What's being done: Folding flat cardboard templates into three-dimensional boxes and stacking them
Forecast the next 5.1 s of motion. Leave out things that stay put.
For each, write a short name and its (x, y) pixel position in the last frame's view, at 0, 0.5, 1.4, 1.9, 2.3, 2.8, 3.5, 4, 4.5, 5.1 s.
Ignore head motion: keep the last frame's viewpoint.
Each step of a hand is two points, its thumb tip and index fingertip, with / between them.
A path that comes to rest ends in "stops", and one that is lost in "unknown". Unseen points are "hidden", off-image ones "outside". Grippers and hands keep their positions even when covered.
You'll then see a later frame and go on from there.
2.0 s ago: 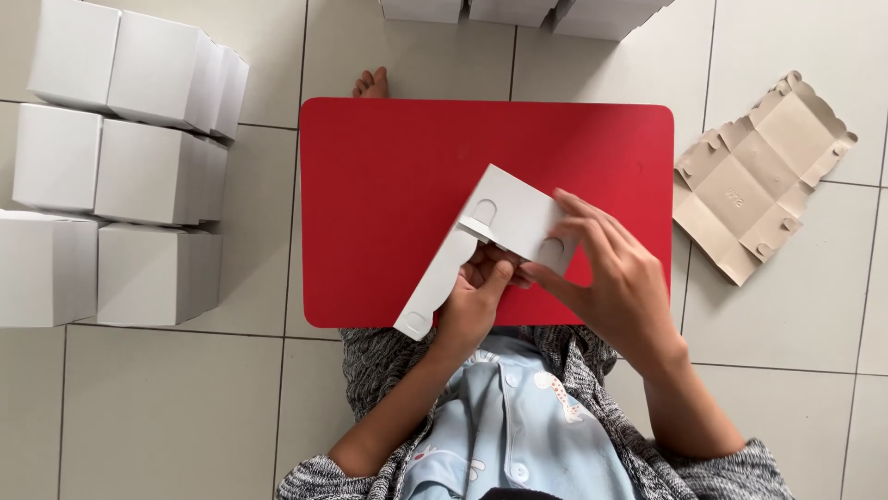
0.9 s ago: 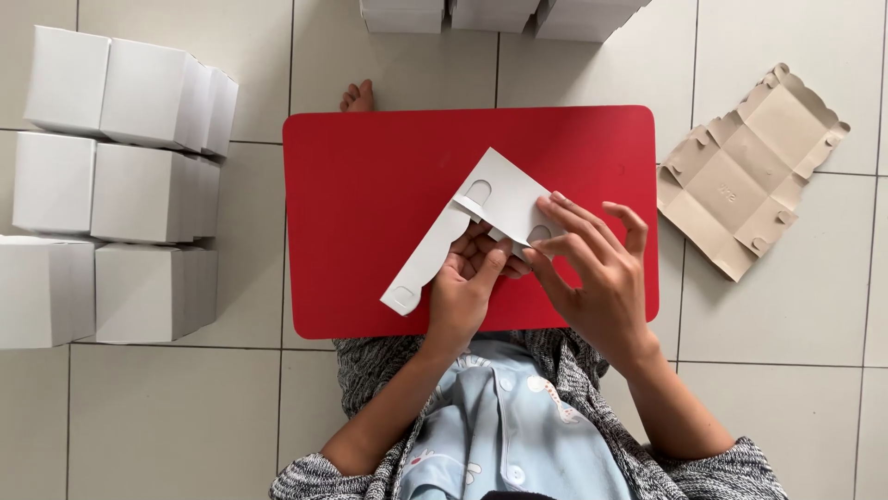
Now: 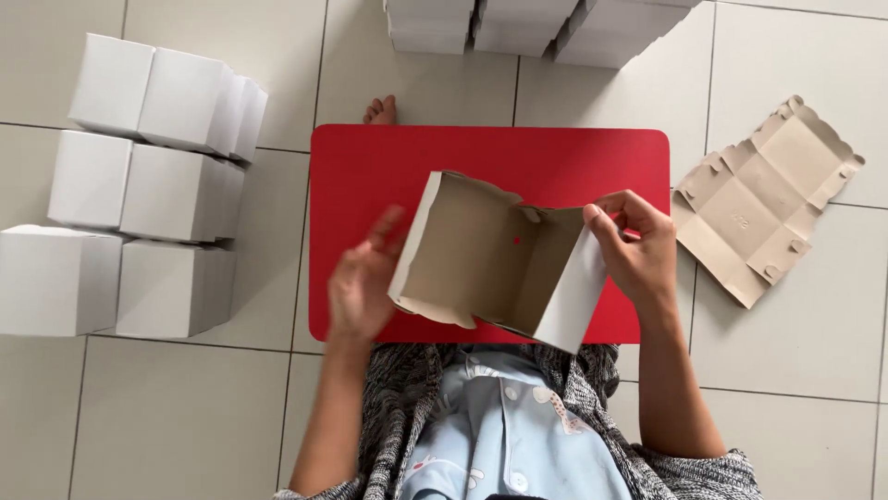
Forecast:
white cardboard box: (502, 261) (551, 272) (489, 227) (459, 250) (326, 248) (160, 291) (158, 292) (160, 272) stops
white and brown cardboard box template: (763, 201) (763, 201) (763, 201) (763, 201) (763, 201) (763, 201) (763, 201) (763, 201) (763, 201) (721, 216)
left hand: (369, 240)/(399, 204) (519, 291)/(507, 221) (510, 287)/(474, 190) (441, 283)/(404, 237) (297, 289)/(253, 279) (149, 334)/(116, 349) (157, 330)/(145, 342) (255, 237)/(176, 234) (566, 262)/(577, 233) (602, 283)/(599, 289)
right hand: (588, 209)/(590, 214) (562, 209)/(586, 184) (529, 287)/(555, 206) (507, 251)/(513, 225) (374, 225)/(372, 202) (188, 245)/(181, 234) (168, 256)/(166, 233) (359, 207)/(356, 158) (620, 221)/(641, 188) (654, 285)/(669, 252)

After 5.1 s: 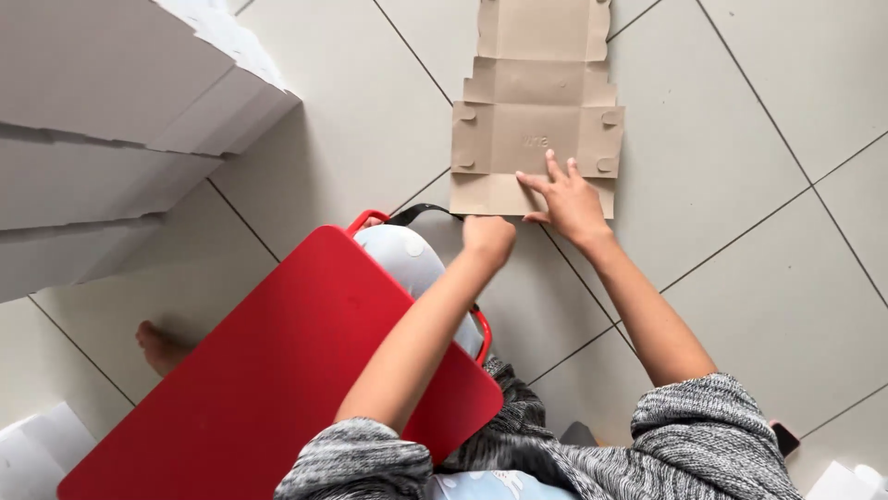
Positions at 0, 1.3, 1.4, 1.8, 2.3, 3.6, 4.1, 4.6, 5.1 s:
white and brown cardboard box template: (538, 111) (372, 258) (310, 299) (247, 344) (291, 322) (333, 332) (332, 318) (330, 317) (199, 402)
left hand: (496, 233)/(499, 239) (280, 227)/(323, 195) (294, 292)/(287, 261) (250, 425)/(197, 399) (386, 433)/(359, 397) (339, 319)/(274, 303) (331, 295)/(284, 275) (292, 272)/(283, 254) (197, 412)/(186, 412)
right hand: (530, 220)/(521, 178) (482, 395)/(457, 381) (426, 425)/(398, 412) (351, 389)/(346, 370) (448, 381)/(409, 343) (309, 261)/(298, 232) (352, 259)/(328, 229) (359, 245)/(334, 206) (309, 310)/(317, 313)

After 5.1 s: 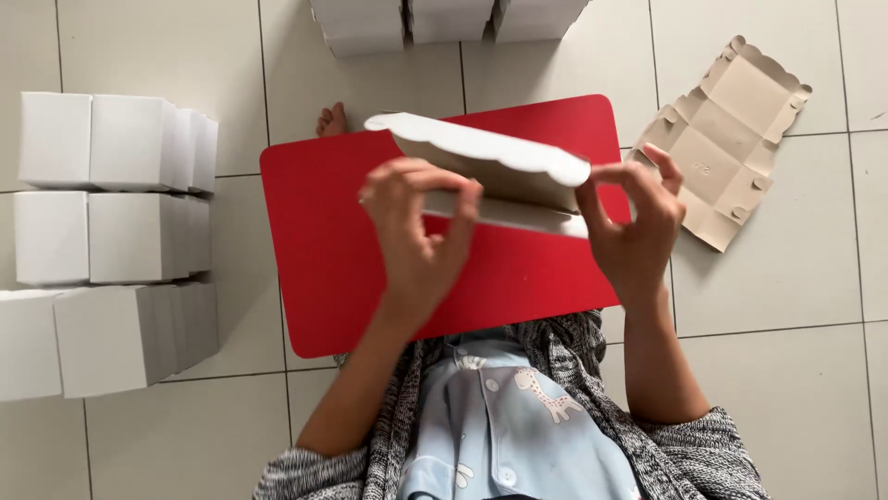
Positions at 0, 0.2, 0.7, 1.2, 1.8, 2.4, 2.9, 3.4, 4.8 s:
white and brown cardboard box template: (486, 178) (458, 221) (423, 219) (411, 217) (405, 220) (464, 236) (442, 221) (448, 224) (464, 204)
left hand: (476, 185)/(468, 180) (509, 230)/(509, 210) (493, 257)/(488, 252) (487, 260)/(487, 250) (502, 275)/(497, 255) (437, 332)/(439, 339) (477, 303)/(478, 265) (492, 324)/(467, 269) (454, 362)/(437, 267)
right hand: (566, 176)/(578, 178) (538, 213)/(546, 220) (503, 246)/(513, 255) (496, 250)/(502, 265) (487, 256)/(501, 260) (562, 176)/(552, 168) (503, 287)/(503, 273) (500, 281)/(508, 278) (514, 273)/(511, 237)

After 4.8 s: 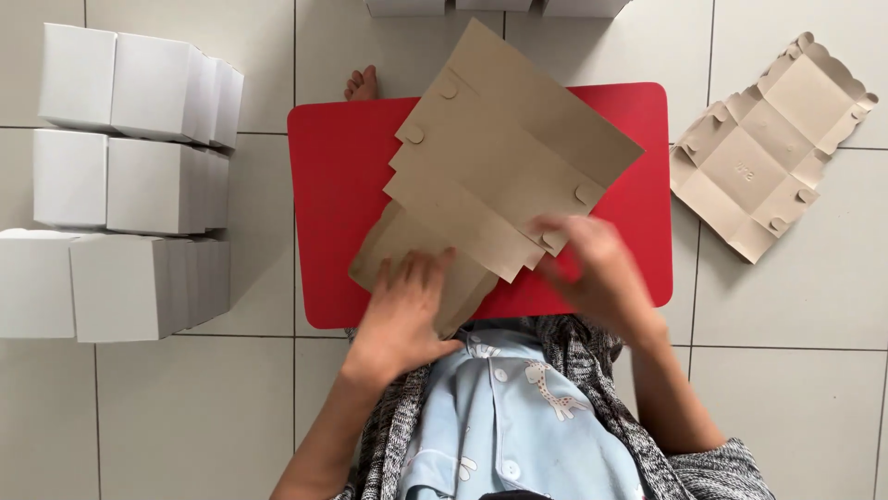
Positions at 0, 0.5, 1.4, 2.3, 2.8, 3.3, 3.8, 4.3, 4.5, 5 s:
white and brown cardboard box template: (486, 181) (477, 178) (417, 222) (423, 208) (427, 206) (435, 207) (439, 204) (405, 212) stops
left hand: (458, 344)/(451, 245) (507, 263)/(517, 228) (496, 280)/(473, 301) (468, 273)/(476, 269) (481, 274)/(485, 257) (484, 304)/(496, 241) (477, 267)/(476, 254) (473, 265)/(474, 244) (479, 274)/(474, 245) (482, 278)/(477, 254)
right hand: (533, 260)/(535, 222) (619, 146)/(625, 174) (491, 299)/(505, 293) (502, 265)/(509, 275) (503, 267)/(508, 281) (485, 265)/(506, 257) (507, 243)/(518, 254) (499, 258)/(499, 258) (491, 261)/(493, 261) (478, 273)/(501, 262)

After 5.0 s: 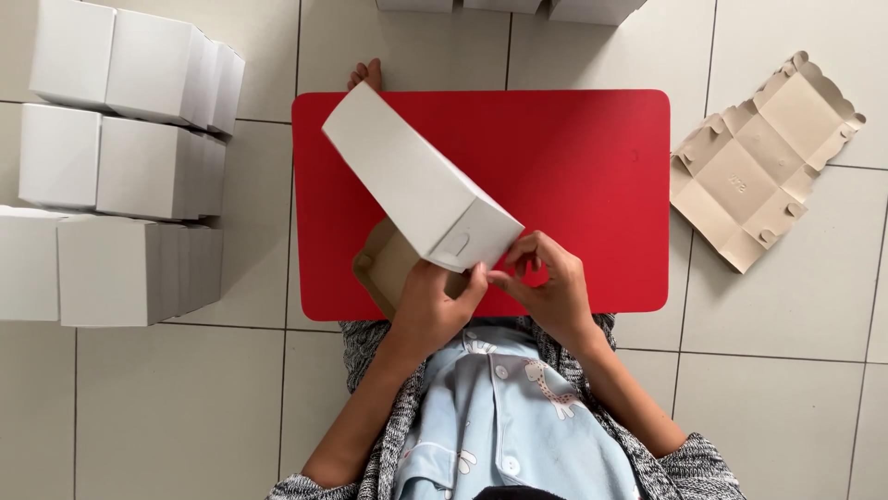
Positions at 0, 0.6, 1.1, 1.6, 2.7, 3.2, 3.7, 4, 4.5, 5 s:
white and brown cardboard box template: (420, 206) (490, 217) (492, 222) (488, 214) (459, 221) (467, 235) (460, 232) (461, 234) (472, 226) (473, 218)
left hand: (489, 276)/(485, 253) (500, 319)/(524, 237) (552, 292)/(536, 293) (510, 235)/(514, 235) (459, 217)/(471, 226) (479, 224)/(494, 234) (480, 226)/(491, 224) (502, 250)/(494, 237) (526, 266)/(524, 245) (500, 252)/(494, 246)
right hand: (485, 271)/(508, 261) (632, 248)/(573, 200) (580, 219)/(579, 163) (542, 215)/(555, 169) (501, 267)/(503, 196) (504, 226)/(508, 222) (491, 222)/(494, 218) (486, 225)/(485, 219) (492, 226)/(494, 201) (521, 253)/(534, 227)

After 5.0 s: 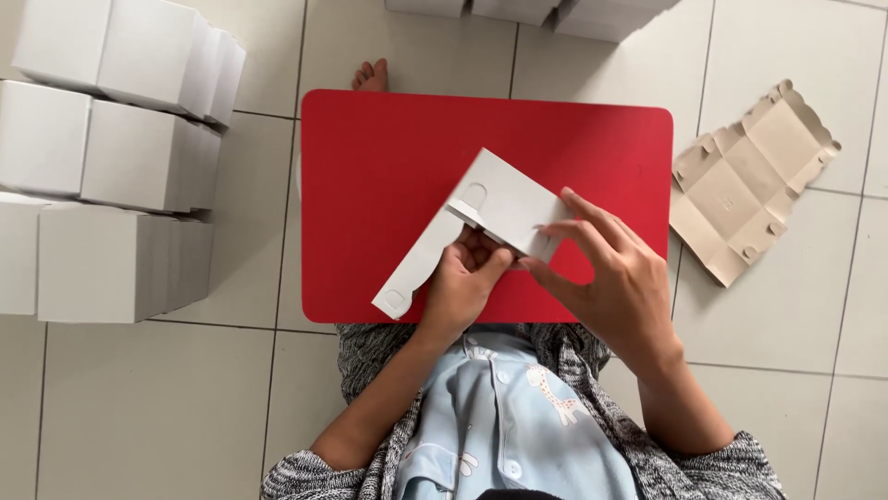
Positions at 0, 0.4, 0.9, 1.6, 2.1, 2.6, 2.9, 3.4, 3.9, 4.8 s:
white and brown cardboard box template: (483, 222) (482, 213) (482, 209) (479, 186) (487, 249) (494, 245) (487, 230) (450, 220) (442, 228) outside
left hand: (506, 257)/(500, 250) (515, 239)/(505, 225) (508, 240)/(499, 217) (462, 314)/(460, 243) (388, 240)/(432, 240) (460, 233)/(454, 190) (454, 231)/(444, 174) (495, 263)/(461, 167) (443, 284)/(384, 232) (19, 168)/outside
right hand: (534, 258)/(548, 233) (540, 230)/(545, 234) (535, 227)/(545, 235) (546, 219)/(564, 173) (562, 192)/(565, 187) (516, 272)/(527, 190) (516, 315)/(489, 254) (528, 231)/(521, 186) (503, 220)/(503, 211) outside/(6, 50)

